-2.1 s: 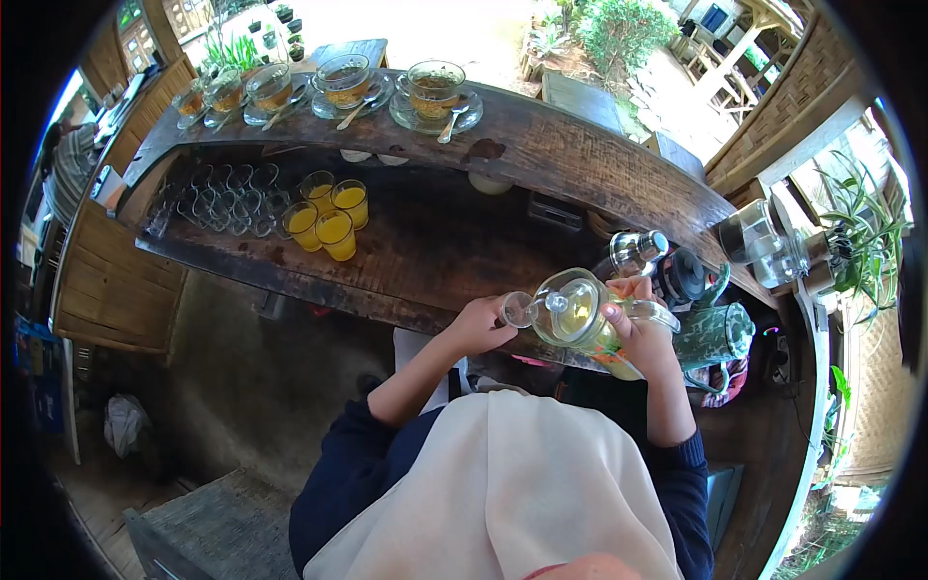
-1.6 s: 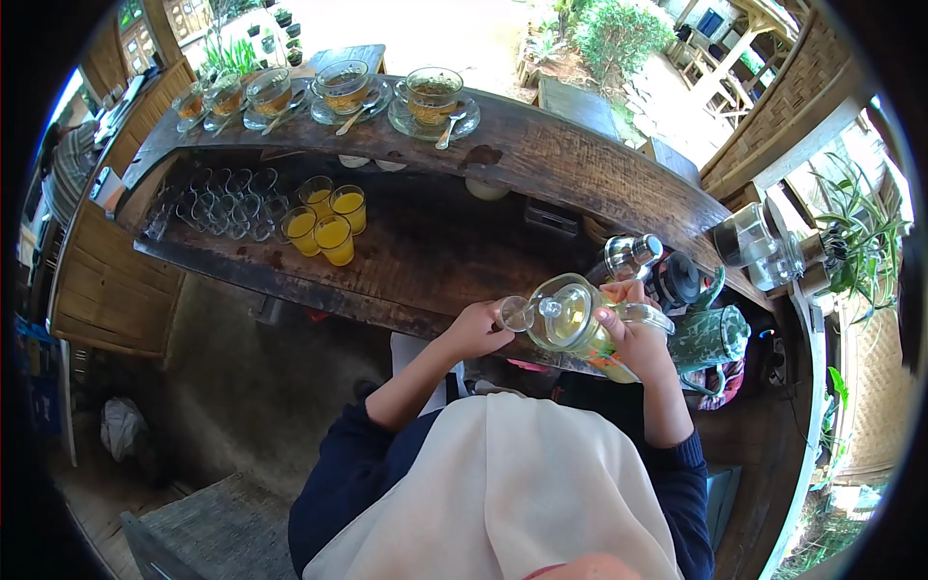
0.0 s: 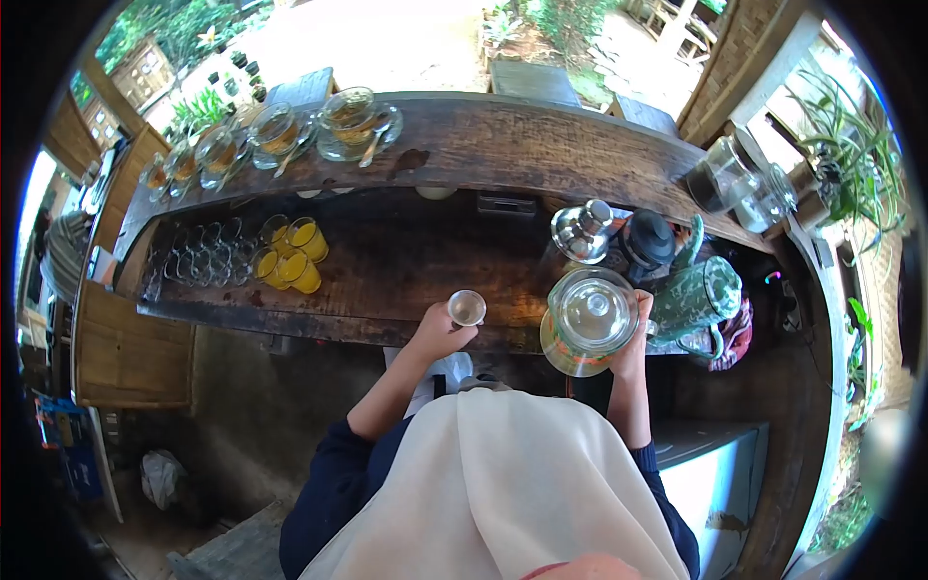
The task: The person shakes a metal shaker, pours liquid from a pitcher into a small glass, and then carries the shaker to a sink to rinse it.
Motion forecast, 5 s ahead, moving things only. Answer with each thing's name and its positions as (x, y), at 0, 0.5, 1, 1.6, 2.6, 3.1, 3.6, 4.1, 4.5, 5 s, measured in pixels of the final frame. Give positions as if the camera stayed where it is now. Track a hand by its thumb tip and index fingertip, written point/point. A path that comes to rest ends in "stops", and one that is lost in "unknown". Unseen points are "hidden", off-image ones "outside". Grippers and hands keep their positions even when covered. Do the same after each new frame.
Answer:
glass pitcher with orange print: (587, 320) (613, 353) (657, 398) (723, 387) (742, 321) (748, 297) (744, 299) (746, 302) (747, 304) (749, 291)
right hand: (638, 309)/(623, 301) (678, 358)/(655, 328) (704, 421)/(692, 399) (751, 420)/(750, 401) (764, 353)/(754, 336) (773, 324)/(757, 308) (764, 325)/(757, 317) (756, 324)/(744, 313) (754, 326)/(738, 312) (733, 320)/(738, 315)

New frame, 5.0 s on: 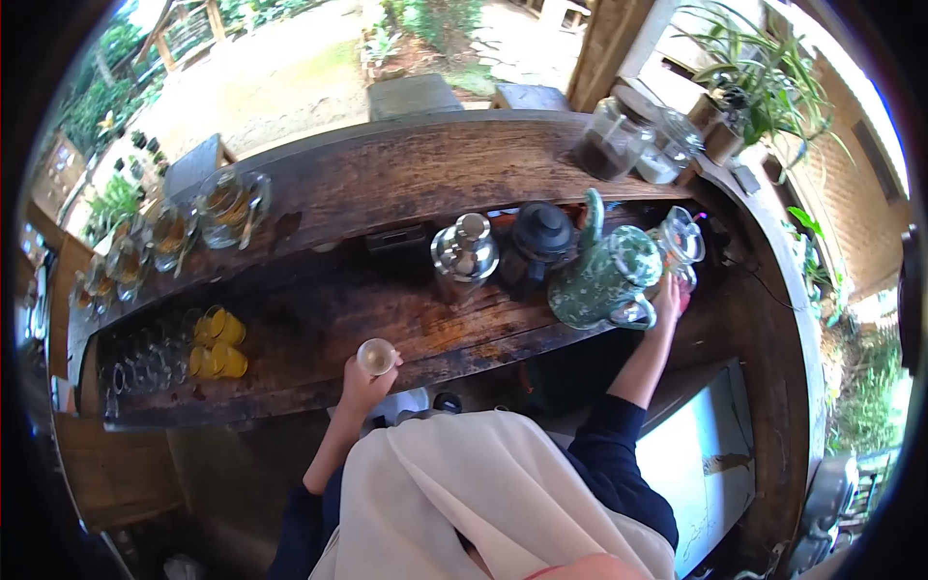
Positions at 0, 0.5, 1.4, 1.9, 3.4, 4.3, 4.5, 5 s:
small clear measuring glass: (377, 358) (385, 361) (381, 364) (375, 361) (194, 311) (189, 312) (190, 314) (184, 319)
left hand: (391, 368)/(395, 361) (391, 375)/(395, 362) (383, 391)/(372, 361) (176, 409)/(158, 418) (177, 402)/(169, 432) stops
right hand: (664, 277)/(668, 269) (537, 334)/(578, 273) (380, 384)/(372, 355) (374, 382)/(368, 359) (202, 330)/(196, 314) (198, 322)/(194, 304) (198, 324)/(195, 305) (194, 326)/(189, 310)

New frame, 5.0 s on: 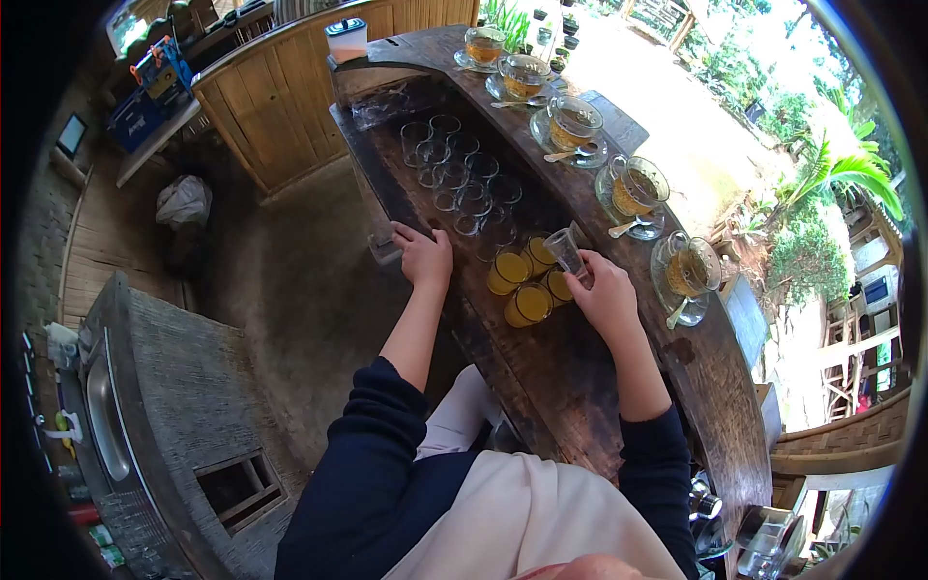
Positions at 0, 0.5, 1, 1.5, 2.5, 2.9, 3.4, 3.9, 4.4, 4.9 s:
small clear measuring glass: (568, 255) (567, 254) (576, 255) (567, 304) (633, 473) (629, 540) (641, 558) (643, 556) (653, 575) (653, 575)
left hand: (435, 230)/(390, 225) (433, 231)/(388, 223) (436, 230)/(390, 225) (433, 229)/(388, 221) (607, 483)/(631, 470) (615, 542)/(637, 534) (611, 564)/(639, 553) (615, 558)/(641, 545) (642, 540)/(666, 533) (643, 527)/(671, 514)
right hand: (569, 276)/(579, 258) (569, 274)/(580, 251) (572, 273)/(587, 253) (556, 323)/(577, 302) (613, 491)/(639, 478) (620, 539)/(633, 537) (633, 555)/(645, 556) (628, 561)/(650, 567) (649, 562)/(686, 579) (692, 499)/(726, 498)

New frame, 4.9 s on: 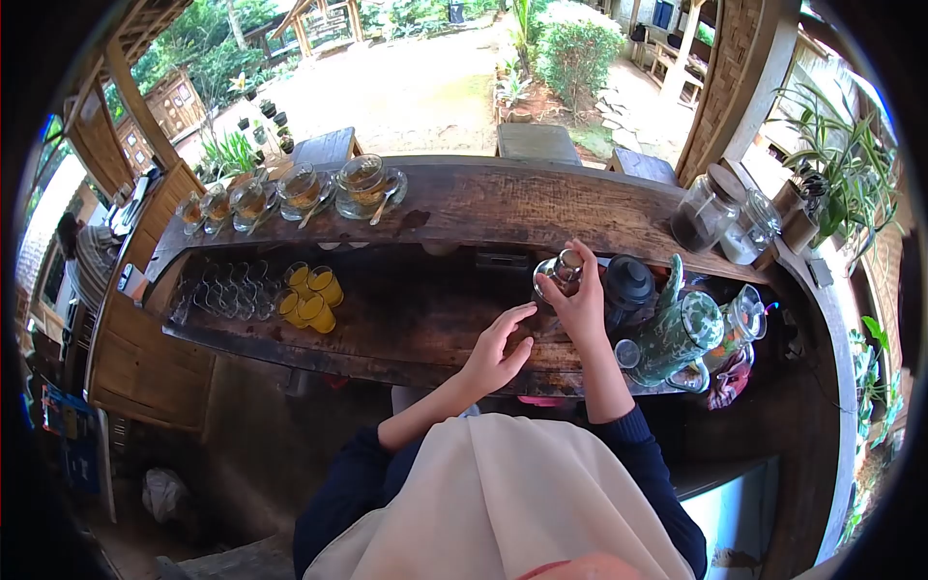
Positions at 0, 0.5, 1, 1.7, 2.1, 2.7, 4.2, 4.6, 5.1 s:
metal cocktail shaker: (558, 280) (533, 302) (457, 336) (425, 339) (423, 339) (421, 344) (348, 447) outside (199, 563)
left hand: (530, 341)/(534, 308) (526, 342)/(512, 292) (472, 373)/(447, 313) (453, 372)/(417, 327) (450, 371)/(416, 332) (447, 373)/(413, 331) (360, 483)/(315, 442) outside outside/(204, 578)
right hand: (540, 279)/(575, 243) (525, 298)/(543, 271) (443, 335)/(447, 304) (405, 338)/(405, 311) (403, 341)/(406, 311) (404, 341)/(407, 309) (320, 470)/(317, 433) outside (168, 560)/(173, 561)

